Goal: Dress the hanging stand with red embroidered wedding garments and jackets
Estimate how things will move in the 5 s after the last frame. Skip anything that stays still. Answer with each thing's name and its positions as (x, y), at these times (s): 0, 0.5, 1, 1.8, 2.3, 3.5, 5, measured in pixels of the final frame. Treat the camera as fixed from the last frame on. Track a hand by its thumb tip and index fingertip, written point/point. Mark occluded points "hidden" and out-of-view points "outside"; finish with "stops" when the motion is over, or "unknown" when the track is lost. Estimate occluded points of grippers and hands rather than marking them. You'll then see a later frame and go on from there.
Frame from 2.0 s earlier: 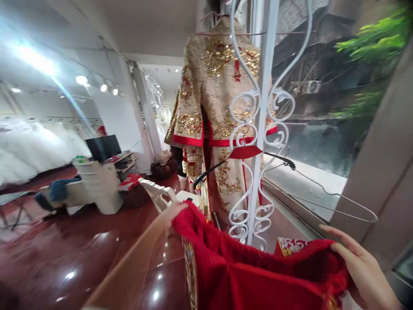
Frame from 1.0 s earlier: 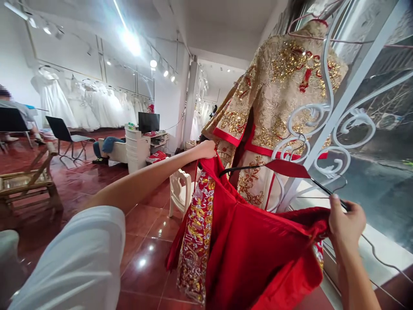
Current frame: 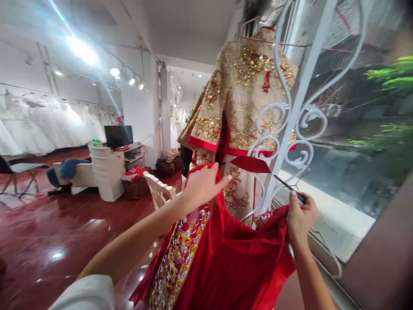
red embroidered pleated skirt: (223, 258) (241, 263) (255, 268) (238, 257) (226, 249) (229, 247) (220, 235)
left hand: (226, 175)/(215, 162) (225, 167)/(219, 170) (233, 170)/(228, 177) (225, 166)/(219, 168) (213, 166)/(209, 166) (233, 168)/(226, 166) (186, 161)/(182, 166)
right hand: (293, 191)/(295, 193) (303, 205)/(325, 196) (339, 233)/(338, 234) (288, 215)/(288, 221) (253, 162)/(262, 169) (279, 181)/(287, 182) (283, 196)/(286, 198)

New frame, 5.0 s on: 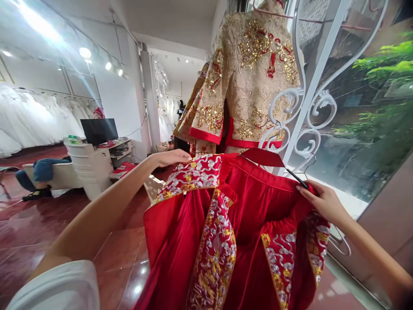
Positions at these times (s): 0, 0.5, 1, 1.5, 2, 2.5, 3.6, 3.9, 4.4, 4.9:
red embroidered pleated skirt: (236, 232) (248, 236) (256, 238) (264, 240) (244, 240) (253, 233) (243, 231) (250, 231) (262, 239) (292, 247)
red and black hanger: (262, 157) (264, 156) (267, 156) (272, 155) (263, 155) (265, 155) (263, 154) (262, 155) (264, 155) (269, 158)
left hand: (191, 157)/(186, 162) (212, 148)/(210, 154) (259, 163)/(248, 153) (261, 163)/(251, 154) (296, 163)/(285, 159) (299, 161)/(286, 163) (298, 157)/(285, 159) (298, 157)/(285, 162) (299, 155)/(287, 160) (304, 155)/(294, 160)
right hand: (296, 188)/(297, 189) (308, 193)/(309, 194) (335, 172)/(346, 191) (342, 158)/(347, 176) (333, 199)/(322, 193) (392, 149)/(366, 147) (340, 220)/(352, 203) (339, 195)/(316, 183) (376, 198)/(360, 189) outside/(389, 162)

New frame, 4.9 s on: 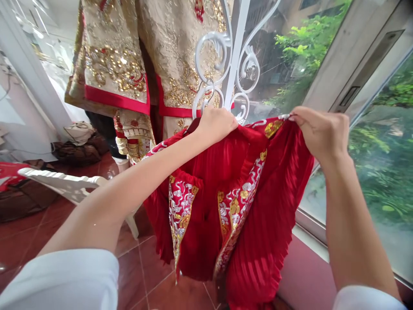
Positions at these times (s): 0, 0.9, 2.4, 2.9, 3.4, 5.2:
red embroidered pleated skirt: (226, 202) (204, 203) (198, 215) (184, 207) (190, 208) (191, 202)
left hand: (232, 118)/(226, 126) (231, 118)/(223, 124) (206, 157)/(224, 148) unknown
right hand: (298, 113)/(284, 117) (281, 159)/(270, 142) (259, 165)/(256, 156) (248, 166)/(250, 155) (204, 185)/(199, 182) (204, 236)/(199, 243)

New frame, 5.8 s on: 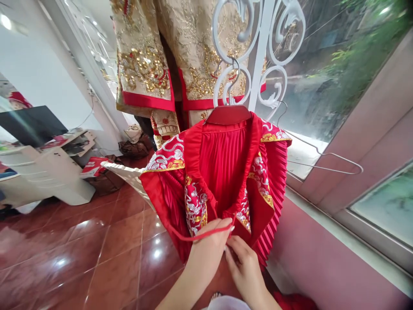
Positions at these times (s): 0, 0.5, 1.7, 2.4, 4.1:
red embroidered pleated skirt: (219, 194) (226, 195) (215, 194) (214, 193) (234, 203)
left hand: (225, 227)/(231, 226) (219, 227)/(216, 220) (216, 221)/(220, 218) (207, 224)/(205, 224) (108, 198)/(107, 224)
right hand: (227, 247)/(220, 244) (235, 256)/(229, 261) (218, 234)/(224, 251) (218, 228)/(229, 243) (298, 141)/(295, 145)

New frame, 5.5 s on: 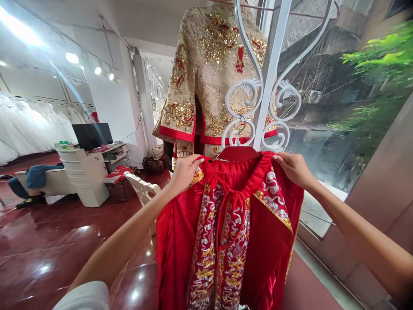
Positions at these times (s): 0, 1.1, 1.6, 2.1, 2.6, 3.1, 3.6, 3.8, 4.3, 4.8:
red embroidered pleated skirt: (226, 232) (224, 234) (221, 239) (223, 236) (218, 230) (219, 236) (217, 237) (216, 236) (219, 238) (220, 236)
left hand: (203, 159)/(205, 159) (201, 160)/(197, 155) (205, 158)/(192, 168) (201, 157)/(192, 165) (204, 178)/(199, 173) (227, 209)/(229, 209) (226, 205)/(225, 204) (207, 178)/(203, 182) (209, 178)/(200, 172) (208, 173)/(198, 169)
right hand: (272, 157)/(275, 168) (271, 165)/(266, 172) unknown

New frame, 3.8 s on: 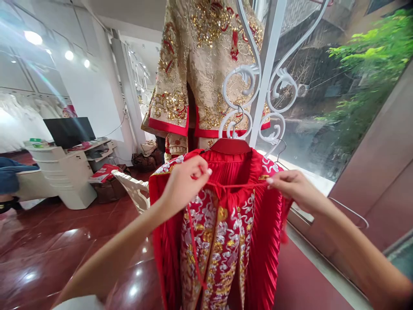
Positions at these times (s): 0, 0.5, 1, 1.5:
left hand: (206, 172)/(202, 176) (210, 172)/(199, 166) (208, 167)/(197, 163) (180, 153)/(172, 152)
right hand: (264, 183)/(273, 193) (238, 183)/(242, 181) (228, 186)/(226, 189) (253, 179)/(260, 182)

